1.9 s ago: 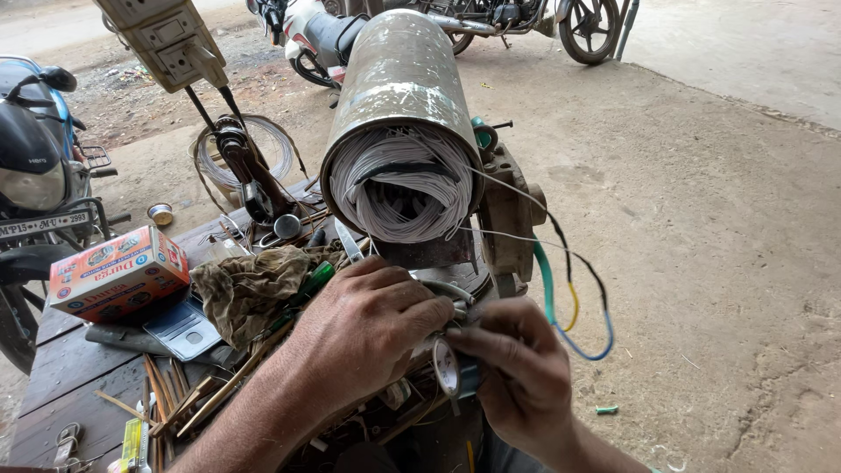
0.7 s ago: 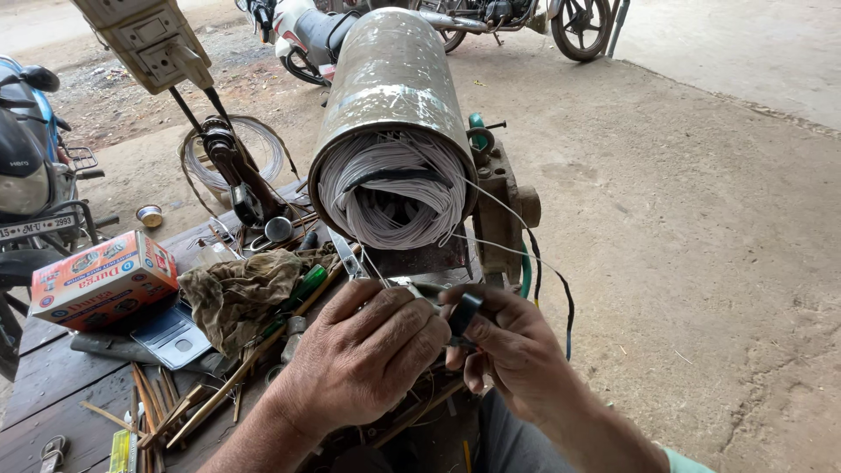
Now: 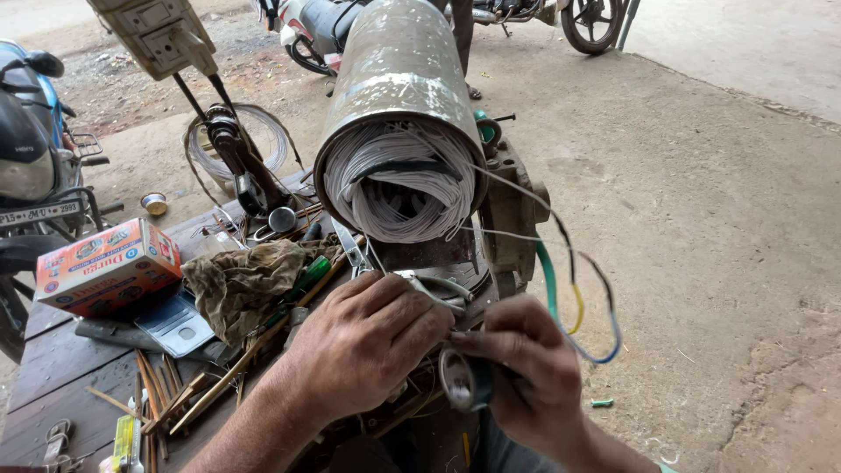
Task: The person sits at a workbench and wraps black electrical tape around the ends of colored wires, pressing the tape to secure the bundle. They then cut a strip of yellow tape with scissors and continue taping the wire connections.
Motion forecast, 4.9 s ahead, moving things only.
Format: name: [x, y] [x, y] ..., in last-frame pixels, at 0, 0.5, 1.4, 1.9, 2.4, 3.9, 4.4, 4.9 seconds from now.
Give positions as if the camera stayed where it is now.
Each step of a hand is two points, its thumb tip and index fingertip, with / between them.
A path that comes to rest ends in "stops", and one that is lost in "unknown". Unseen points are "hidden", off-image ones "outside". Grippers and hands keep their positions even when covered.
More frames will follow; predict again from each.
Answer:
black electrical tape roll: [464, 380] [473, 312] [483, 309] [496, 328] [463, 362] [498, 356] [476, 332] [490, 312]
cable with red, yellow and blue wires: [562, 328] [569, 325] [556, 291] [553, 294] [569, 322] [552, 299] [576, 319] [546, 296]
left hand: [433, 336]/[444, 316] [432, 353]/[444, 325] [438, 352]/[448, 322] [440, 352]/[455, 320] [434, 346]/[450, 323] [452, 354]/[459, 327] [464, 370]/[448, 338] [470, 360]/[471, 325]
right hand: [466, 362]/[458, 335] [466, 354]/[459, 344] [496, 323]/[492, 270] [498, 334]/[481, 336] [464, 360]/[459, 351] [500, 350]/[481, 336] [480, 367]/[475, 355] [502, 319]/[478, 336]

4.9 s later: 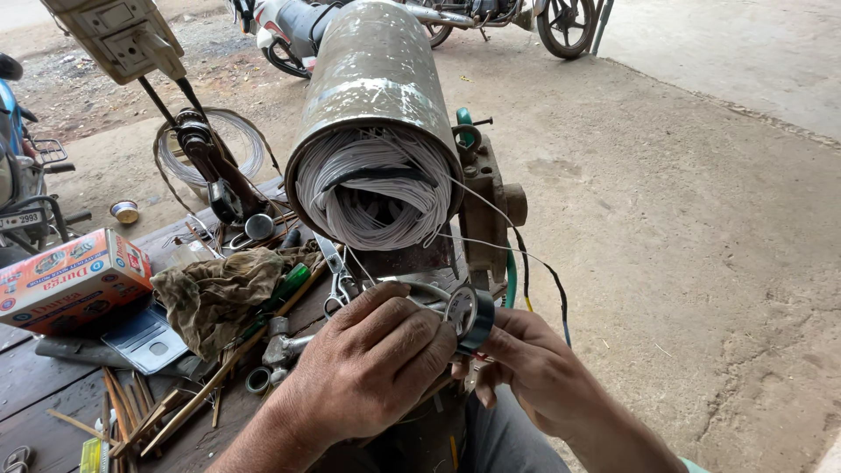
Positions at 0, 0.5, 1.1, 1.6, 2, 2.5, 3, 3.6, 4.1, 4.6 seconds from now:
black electrical tape roll: [470, 318] [489, 383] [460, 330] [490, 344] [475, 407] [468, 332] [498, 358] [475, 354] [487, 338] [512, 402]
cable with red, yellow and blue wires: [526, 301] [535, 306] [546, 315] [530, 301] [549, 321] [551, 293] [523, 302] [549, 324] [528, 304] [543, 308]
left hand: [450, 368]/[451, 333] [435, 377]/[442, 342] [448, 373]/[435, 352] [442, 370]/[458, 339] [447, 373]/[447, 350] [461, 369]/[448, 361] [447, 378]/[463, 348] [464, 389]/[445, 364] [459, 370]/[469, 352] [459, 377]/[460, 361]
right hand: [483, 324]/[459, 342] [478, 373]/[460, 351] [494, 377]/[502, 359] [487, 341]/[466, 346] [470, 407]/[470, 371] [515, 353]/[504, 328] [491, 353]/[467, 358] [488, 392]/[495, 384] [506, 352]/[473, 326] [495, 396]/[490, 368]

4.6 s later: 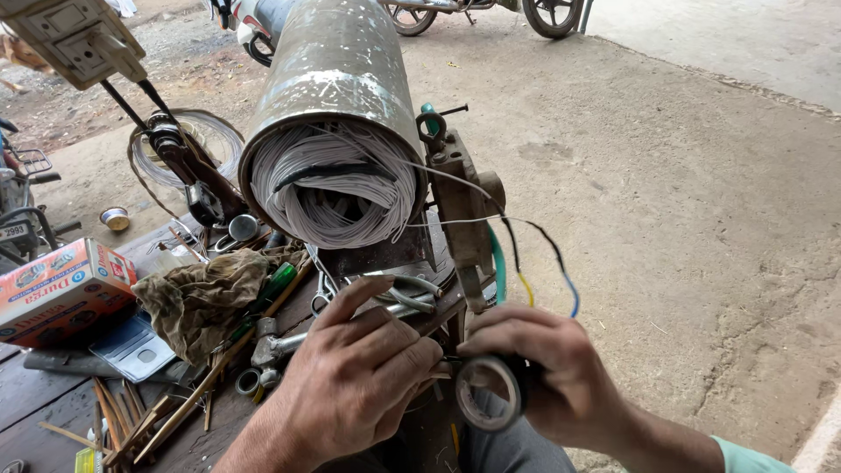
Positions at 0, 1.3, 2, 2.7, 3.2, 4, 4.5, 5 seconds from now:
black electrical tape roll: [490, 392] [479, 354] [441, 345] [444, 333] [465, 331] [478, 334] [516, 361] [532, 366]
cable with red, yellow and blue wires: [518, 296] [500, 279] [508, 318] [506, 294] [500, 324] [494, 261] [509, 282] [496, 295]
left hand: [436, 369]/[436, 353] [430, 366]/[444, 354] [438, 381]/[433, 365] [441, 372]/[394, 362] [463, 380]/[448, 351] [461, 361]/[459, 343] [474, 352]/[472, 333] [482, 349]/[501, 314]
right hand: [473, 386]/[468, 358] [489, 355]/[460, 330] [464, 393]/[453, 388] [471, 370]/[466, 352] [481, 382]/[499, 368] [481, 328]/[449, 307] [510, 360]/[492, 336] [500, 348]/[499, 339]

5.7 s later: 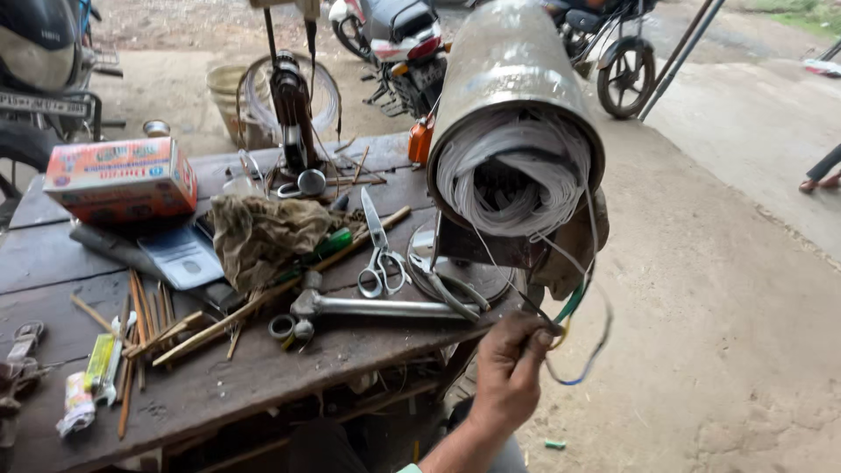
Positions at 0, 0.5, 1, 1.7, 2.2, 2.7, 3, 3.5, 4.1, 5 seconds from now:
cable with red, yellow and blue wires: [559, 335] [575, 363] [573, 362] [573, 352] stops
small yellow tape roll: [282, 327] [282, 327] [282, 327] [282, 327] [275, 328] [275, 345] [275, 335] [275, 328] stops
large steel scissors: [378, 244] [378, 244] [378, 244] [378, 244] [378, 244] [378, 244] [378, 244] [379, 242] [364, 275] [266, 446]
left hand: [550, 334]/[558, 337] [560, 393]/[551, 342] [541, 372]/[556, 384] [293, 357]/[282, 350] [284, 350]/[280, 350] [261, 404]/[252, 410] outside [209, 464]/outside [183, 435]/[150, 443] [167, 430]/[134, 432]

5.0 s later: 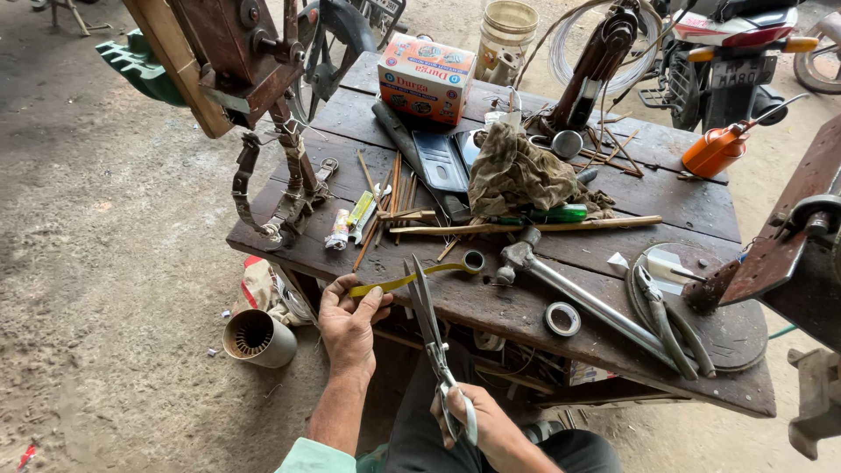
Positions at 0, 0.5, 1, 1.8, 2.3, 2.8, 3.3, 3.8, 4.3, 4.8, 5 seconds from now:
small yellow tape roll: [473, 261] [473, 261] [473, 261] [465, 273] [477, 282] [449, 274] [462, 284] [453, 289] [462, 289] [498, 295] [494, 293]
large steel scissors: [436, 352] [450, 368] [479, 379] [475, 361] [479, 385] [489, 387] [485, 382] [489, 391] [486, 372] [509, 357] [510, 353]
cut strip of yellow tape: hidden [396, 272] [365, 263] [400, 268] stops
left hand: [376, 291]/[355, 278] [376, 266]/[368, 258] [424, 271]/[418, 256] [422, 280]/[421, 292] [422, 271]/[425, 281] [420, 278]/[423, 287] [435, 291]/[441, 298] [425, 280]/[427, 286] [432, 291]/[433, 297] [388, 304]/[389, 313] [368, 292]/[375, 296]
right hand: [450, 384]/[440, 415] [473, 397]/[448, 430] [507, 400]/[479, 441] [510, 394]/[471, 426] [508, 420]/[469, 452] [532, 423]/[478, 452] [528, 417]/[478, 447] [533, 429]/[483, 455] [528, 409]/[478, 435] [538, 392]/[493, 416] [540, 385]/[498, 410]

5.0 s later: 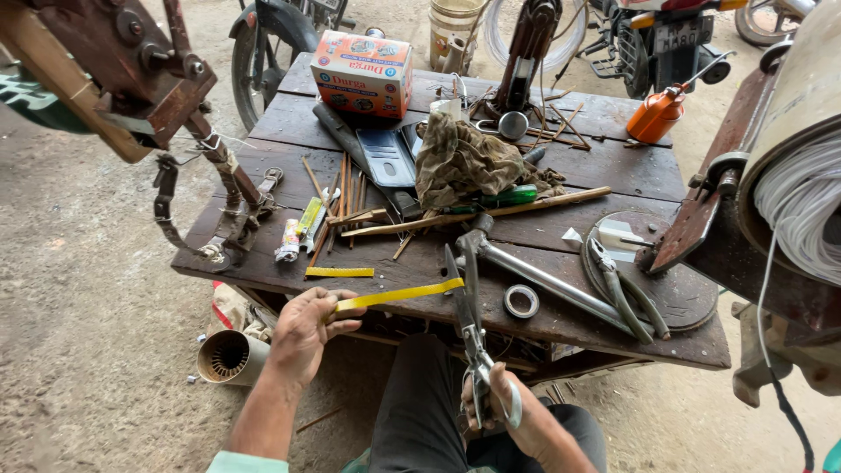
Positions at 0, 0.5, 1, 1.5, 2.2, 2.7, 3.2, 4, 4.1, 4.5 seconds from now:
small yellow tape roll: [455, 281] [444, 270] [428, 240] [416, 247] stops
large steel scissors: [473, 339] [493, 356] [447, 364] [424, 377] [424, 364] [408, 343] [409, 342] [435, 360] stops
cut strip of yellow tape: hidden hidden hidden hidden hidden hidden [339, 276] [327, 228] [325, 227] hidden
left hand: [327, 298]/[334, 300] [347, 216]/[357, 217] [369, 231]/[376, 236] [328, 273]/[335, 274] [318, 287]/[336, 284] [319, 288]/[335, 282] [320, 280]/[329, 284] [328, 246]/[318, 232] [328, 244]/[317, 233] [350, 243]/[343, 230]
right hand: [504, 366]/[471, 396] [526, 390]/[498, 421] [488, 403]/[456, 436] [454, 414]/[439, 447] [443, 394]/[441, 422] [421, 373]/[427, 398] [418, 377]/[430, 398] [449, 390]/[448, 418] [449, 390]/[448, 418] [461, 385]/[444, 421]

